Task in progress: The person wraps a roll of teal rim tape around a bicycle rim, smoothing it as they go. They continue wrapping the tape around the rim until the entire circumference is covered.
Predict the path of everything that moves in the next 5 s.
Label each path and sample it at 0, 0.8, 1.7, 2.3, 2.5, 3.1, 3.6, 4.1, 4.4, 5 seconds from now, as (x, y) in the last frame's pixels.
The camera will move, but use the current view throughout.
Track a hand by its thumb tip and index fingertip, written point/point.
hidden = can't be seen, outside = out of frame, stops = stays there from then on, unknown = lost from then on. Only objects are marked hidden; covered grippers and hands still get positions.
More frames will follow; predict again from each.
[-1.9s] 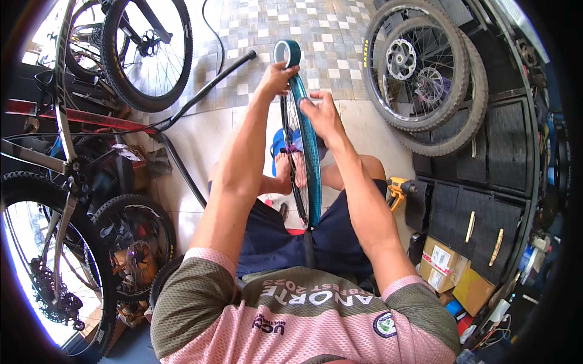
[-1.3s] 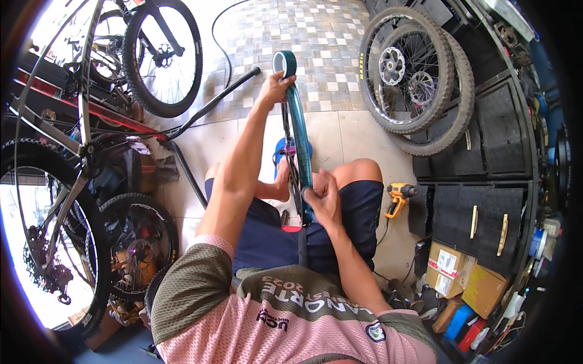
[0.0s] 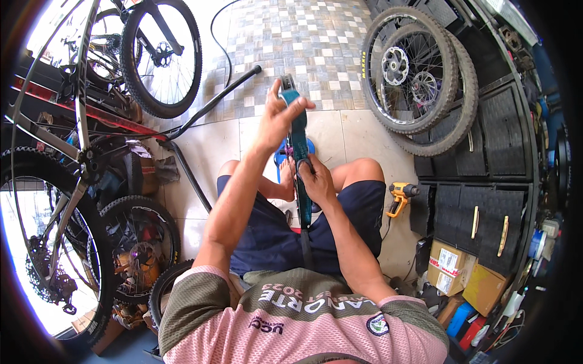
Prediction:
roll of teal rim tape: (291, 100) (282, 39) (280, 41) (280, 51) (281, 54) (280, 60) (283, 62) (281, 64) (288, 63) (288, 70)
grey-blue cloth: (305, 166) (304, 170) (303, 175) (303, 171) (303, 171) (304, 171) (304, 172) (315, 149) (320, 130) (317, 169)
left hand: (302, 100)/(308, 104) (293, 56)/(293, 50) (294, 59)/(293, 53) (293, 67)/(292, 61) (295, 70)/(293, 64) (294, 74)/(289, 70) (293, 76)/(286, 78) (294, 77)/(284, 75) (302, 76)/(291, 73) (301, 84)/(294, 83)
right hand: (301, 164)/(300, 163) (300, 166)/(300, 166) (299, 172)/(299, 165) (297, 168)/(299, 168) (299, 169)/(298, 169) (300, 169)/(300, 167) (300, 169)/(300, 163) (293, 103)/(307, 97) (295, 84)/(312, 82) (314, 166)/(326, 153)

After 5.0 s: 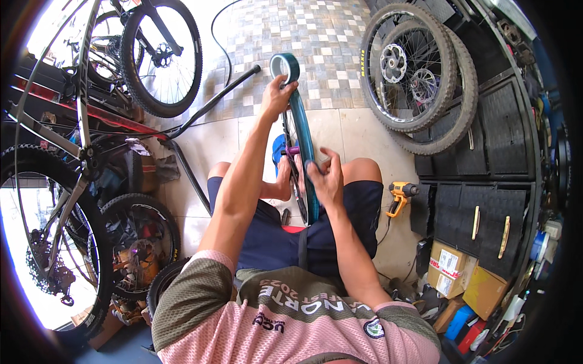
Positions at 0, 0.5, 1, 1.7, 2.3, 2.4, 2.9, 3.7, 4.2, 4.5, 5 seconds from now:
roll of teal rim tape: (284, 68) (283, 128) (279, 115) (271, 26) (272, 33) (271, 35) (273, 46) (273, 55) (274, 60) stops
tireless bicycle wheel with purple hub: (299, 150) (293, 155) (290, 152) (288, 145) (287, 144) (288, 144) (288, 142) (288, 141) (289, 142) (290, 145) (294, 148)
grey-blue cloth: (312, 167) (301, 164) (297, 162) (298, 166) (298, 167) (298, 168) (297, 169) (296, 169) (296, 168) (299, 176) (309, 131)
left hand: (297, 83)/(290, 81) (295, 146)/(291, 131) (288, 115)/(295, 117) (284, 34)/(284, 32) (283, 48)/(280, 41) (282, 51)/(280, 44) (285, 59)/(281, 54) (285, 68)/(282, 62) (287, 71)/(282, 67) (286, 70)/(285, 76) (287, 71)/(286, 76)
right hand: (308, 164)/(321, 151) (296, 164)/(296, 163) (294, 161)/(293, 166) (294, 163)/(291, 163) (293, 163)/(295, 171) (292, 165)/(292, 169) (292, 165)/(292, 171) (291, 164)/(290, 171) (291, 165)/(291, 164) (292, 175)/(293, 168) (285, 89)/(298, 85)

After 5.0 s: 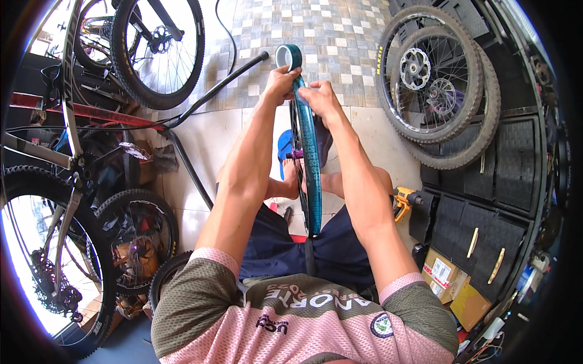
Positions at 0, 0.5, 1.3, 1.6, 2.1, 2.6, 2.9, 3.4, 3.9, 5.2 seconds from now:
roll of teal rim tape: (289, 57) (294, 57) (297, 105) (283, 116) (290, 88) (286, 20) (281, 13) (281, 25) (283, 33) (286, 51)
tireless bicycle wheel with purple hub: (304, 155) (310, 158) (309, 171) (302, 170) (302, 160) (302, 153) stops
grey-blue cloth: (322, 138) (322, 162) (321, 182) (310, 168) (312, 169) stops
left hand: (301, 67)/(300, 73) (306, 69)/(305, 73) (309, 128)/(307, 121) (301, 141)/(301, 127) (293, 68)/(304, 71) (295, 21)/(297, 21) (293, 31)/(292, 23) (295, 40)/(293, 31) (296, 49)/(294, 39) (298, 66)/(296, 56)
right hand: (300, 90)/(313, 84) (314, 162)/(326, 146) (310, 150)/(315, 139) (305, 168)/(298, 166) (307, 168)/(300, 163) stops

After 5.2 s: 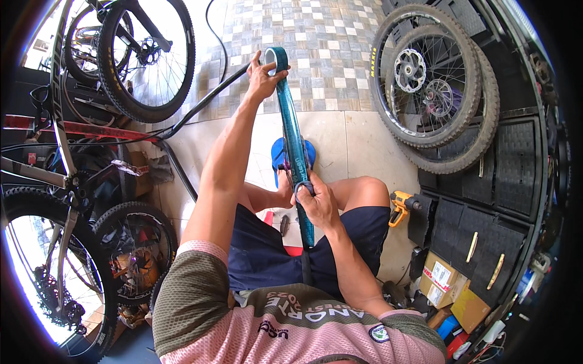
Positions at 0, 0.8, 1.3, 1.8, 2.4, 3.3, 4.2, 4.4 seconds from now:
roll of teal rim tape: (275, 60) (274, 64) (276, 64) (276, 65) (277, 65) (294, 82) (273, 140) (286, 124)
tireless bicycle wheel with purple hub: (295, 166) (294, 166) (295, 165) (296, 166) (299, 165) (302, 174) (293, 178) (294, 176)
grey-blue cloth: (304, 187) (303, 187) (304, 187) (308, 192) (315, 140) (322, 184) (300, 181) (302, 183)
left hand: (288, 75)/(286, 65) (287, 77)/(284, 69) (287, 79)/(282, 72) (287, 77)/(285, 82) (289, 75)/(287, 80) (310, 104)/(301, 97) (288, 154)/(294, 145) (297, 126)/(305, 123)
right hand: (298, 186)/(295, 176) (298, 186)/(294, 175) (297, 186)/(295, 174) (301, 192)/(300, 176) (285, 87)/(297, 85) (311, 182)/(317, 166) (297, 179)/(293, 186) (299, 181)/(293, 184)

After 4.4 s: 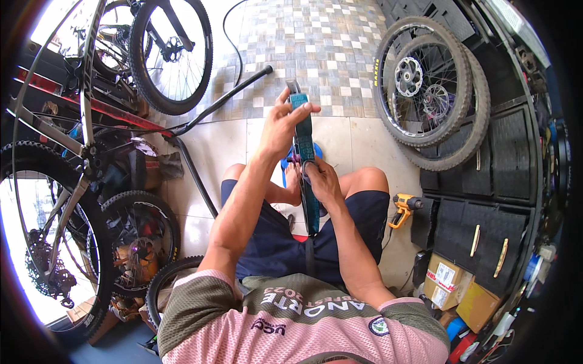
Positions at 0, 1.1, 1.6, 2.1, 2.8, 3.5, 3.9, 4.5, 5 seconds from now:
roll of teal rim tape: (299, 106) (290, 34) (289, 47) (289, 53) (289, 61) (289, 70) stops
grey-blue cloth: (311, 167) (313, 172) (313, 173) (313, 174) (312, 174) (313, 177) (314, 174) (324, 171) (321, 134)
left hand: (308, 107)/(315, 108) (302, 49)/(299, 43) (301, 60)/(299, 55) (302, 67)/(299, 62) (301, 75)/(298, 69) (300, 82)/(298, 77) (303, 81)/(297, 78) (300, 81)/(298, 87) (299, 80)/(296, 86)
right hand: (308, 163)/(302, 168) (310, 169)/(303, 166) (309, 169)/(305, 171) (309, 169)/(304, 165) (308, 169)/(305, 172) (309, 171)/(306, 176) (309, 169)/(306, 174) (308, 133)/(322, 114) (296, 94)/(308, 93)

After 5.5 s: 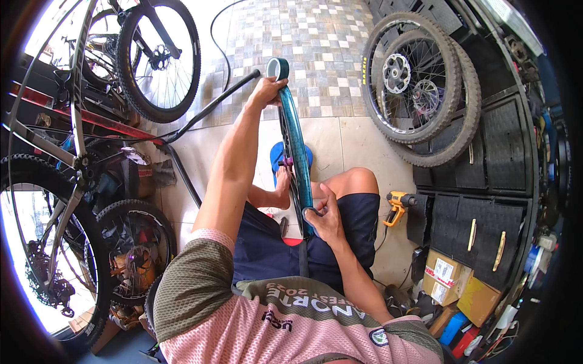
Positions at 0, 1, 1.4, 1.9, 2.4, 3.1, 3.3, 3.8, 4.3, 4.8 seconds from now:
roll of teal rim tape: (278, 69) (266, 116) (276, 85) (273, 46) (274, 51) (274, 63) (275, 66) (276, 69) stops
tireless bicycle wheel with purple hub: (295, 162) (286, 161) (290, 155) (291, 151) (291, 149) (291, 149) (291, 149) (292, 149) (291, 150) (293, 155)
grey-blue cloth: (311, 213) (293, 156) (298, 161) (301, 164) (301, 165) (301, 165) (300, 164) (300, 165) (299, 165) (308, 170)
left hand: (290, 81)/(287, 87) (281, 129)/(285, 118) (279, 75)/(291, 80) (285, 48)/(285, 48) (287, 63)/(286, 57) (287, 76)/(285, 69) (286, 78)/(285, 72) (287, 81)/(286, 75) (288, 84)/(286, 79) (287, 82)/(286, 88)
right hand: (305, 211)/(322, 185) (290, 155)/(286, 155) (295, 157)/(287, 155) (298, 159)/(290, 155) (298, 160)/(292, 157) (296, 159)/(293, 154) (296, 158)/(293, 154) (296, 160)/(293, 153) (296, 160)/(293, 152) (300, 165)/(302, 146)

